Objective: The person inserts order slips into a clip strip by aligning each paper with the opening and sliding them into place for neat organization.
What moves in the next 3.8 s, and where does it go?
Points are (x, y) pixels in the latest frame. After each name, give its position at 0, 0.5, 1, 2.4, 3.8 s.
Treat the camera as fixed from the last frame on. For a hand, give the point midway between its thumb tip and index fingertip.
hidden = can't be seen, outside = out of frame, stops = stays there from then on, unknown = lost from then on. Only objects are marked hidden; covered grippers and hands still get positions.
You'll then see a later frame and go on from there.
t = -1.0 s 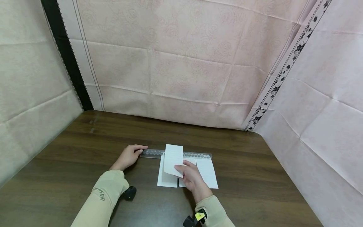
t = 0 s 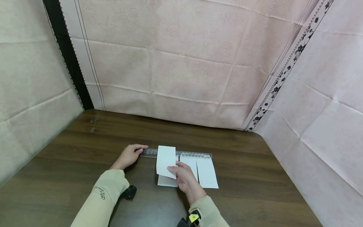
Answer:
white paper order slip: (166, 161) (161, 163) (155, 166) (146, 167) (149, 164)
right hand: (168, 165) (162, 167) (159, 170) (146, 171) (149, 167)

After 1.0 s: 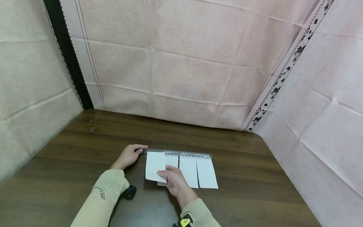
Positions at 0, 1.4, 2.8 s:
white paper order slip: (155, 166) (146, 167) (149, 164)
right hand: (159, 170) (146, 171) (149, 167)

